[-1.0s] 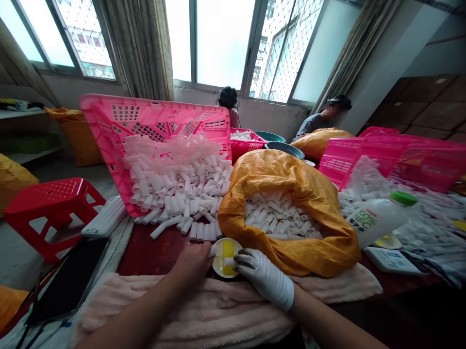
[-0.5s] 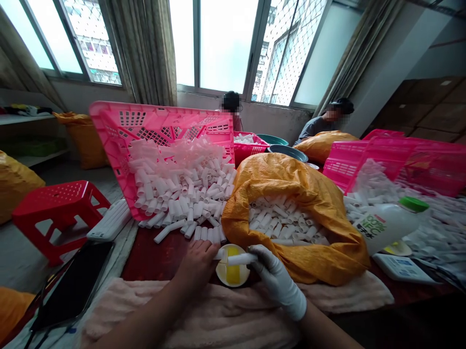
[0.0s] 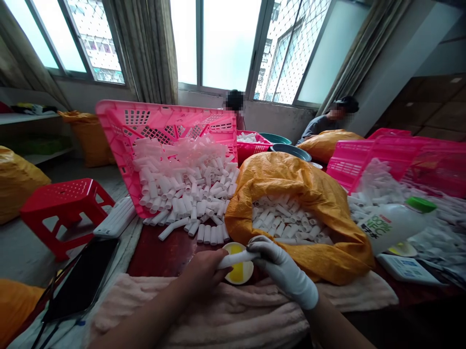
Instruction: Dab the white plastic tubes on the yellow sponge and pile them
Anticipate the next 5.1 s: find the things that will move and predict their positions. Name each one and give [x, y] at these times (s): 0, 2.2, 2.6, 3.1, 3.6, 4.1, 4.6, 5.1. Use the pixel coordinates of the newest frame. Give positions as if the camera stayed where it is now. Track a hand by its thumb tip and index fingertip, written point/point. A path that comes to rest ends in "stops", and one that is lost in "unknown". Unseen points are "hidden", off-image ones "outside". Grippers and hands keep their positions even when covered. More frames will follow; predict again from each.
short white plastic tube: [201, 233] [207, 233] [215, 253] [216, 254] [217, 254] [217, 253] [217, 253] [217, 247]
white plastic tube: hidden hidden [247, 245] [238, 243] [238, 246] [238, 252] [239, 256] [234, 248]
left hand: [229, 267]/[227, 264] [204, 237]/[210, 229] [213, 256]/[215, 255] [214, 257]/[215, 257] [213, 257]/[215, 258] [211, 256]/[215, 257] [212, 256]/[215, 257] [216, 250]/[215, 251]

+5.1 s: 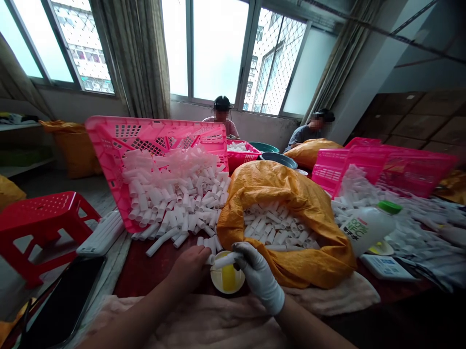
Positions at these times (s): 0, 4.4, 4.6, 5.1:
short white plastic tube: [200, 242] hidden [201, 270] [205, 269]
white plastic tube: hidden [267, 276] [252, 270] [231, 254]
left hand: [208, 263]/[208, 263] [211, 322]/[213, 314] [196, 275]/[205, 269] [203, 273]/[204, 273]
right hand: [237, 258]/[234, 250] [272, 282]/[261, 268] [259, 274]/[250, 260] [237, 260]/[226, 253]

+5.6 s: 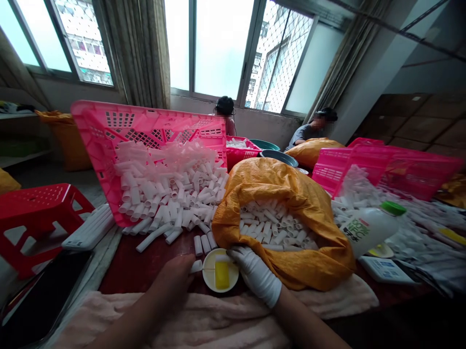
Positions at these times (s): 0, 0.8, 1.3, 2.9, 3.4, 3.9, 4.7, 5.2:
white plastic tube: [224, 258] [224, 268] [223, 278] hidden hidden hidden hidden hidden
short white plastic tube: [198, 245] [198, 245] [198, 245] hidden [196, 260] [201, 269] [201, 264] [204, 266]
white plastic tube: hidden hidden hidden hidden hidden hidden [221, 261] [224, 271]
left hand: [194, 272]/[194, 274] [196, 272]/[194, 275] [198, 270]/[194, 270] [193, 248]/[197, 245] [195, 266]/[198, 262] [201, 273]/[207, 270] [204, 269]/[201, 269] [204, 271]/[199, 269]
right hand: [235, 258]/[225, 255] [234, 271]/[226, 269] [229, 285]/[218, 282] unknown

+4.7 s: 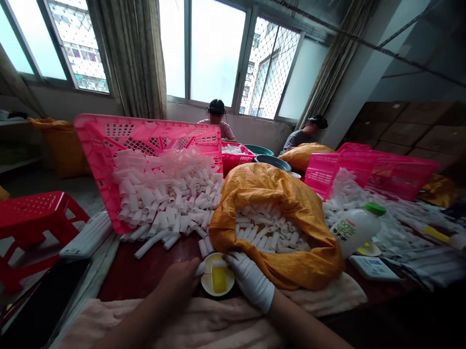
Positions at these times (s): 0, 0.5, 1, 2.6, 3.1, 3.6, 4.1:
white plastic tube: [220, 264] [223, 274] [220, 284] hidden hidden hidden hidden
short white plastic tube: [203, 248] [203, 248] [203, 248] [197, 261] [200, 269] stops
left hand: [203, 273]/[200, 273] [204, 275]/[199, 273] [204, 271]/[199, 272] [191, 266]/[200, 255] [200, 273]/[200, 273] [204, 275]/[203, 274] [204, 274]/[203, 273]
right hand: [233, 265]/[223, 261] [233, 277]/[224, 269] [227, 288]/[223, 284] [303, 274]/[298, 267] unknown

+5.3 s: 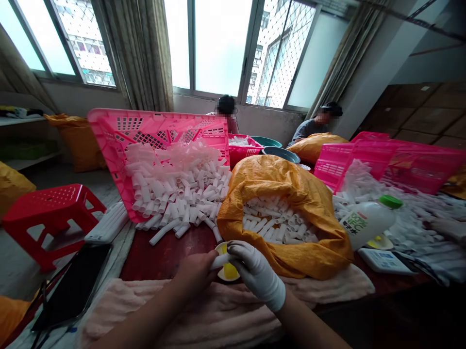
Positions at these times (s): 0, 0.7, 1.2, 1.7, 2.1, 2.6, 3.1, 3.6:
short white plastic tube: [217, 234] [217, 236] [200, 252] [207, 262] [208, 260] stops
white plastic tube: hidden hidden hidden hidden [235, 248] [231, 248] [232, 257] [233, 265]
left hand: [219, 267]/[218, 264] [215, 240]/[223, 237] [202, 254]/[201, 254] [209, 266]/[206, 268] [211, 262]/[206, 266] stops

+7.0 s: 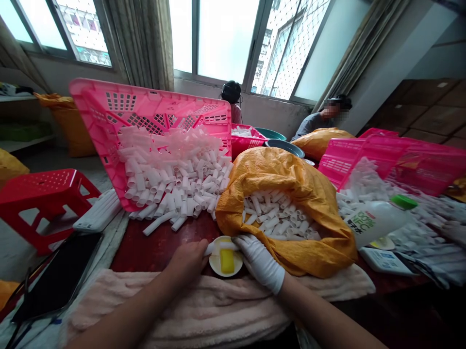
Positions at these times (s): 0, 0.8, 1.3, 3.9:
white plastic tube: [229, 246] [227, 263] [228, 261] hidden
right hand: [239, 251]/[230, 244] [239, 268]/[231, 266] [239, 263]/[233, 254] [237, 246]/[228, 244]

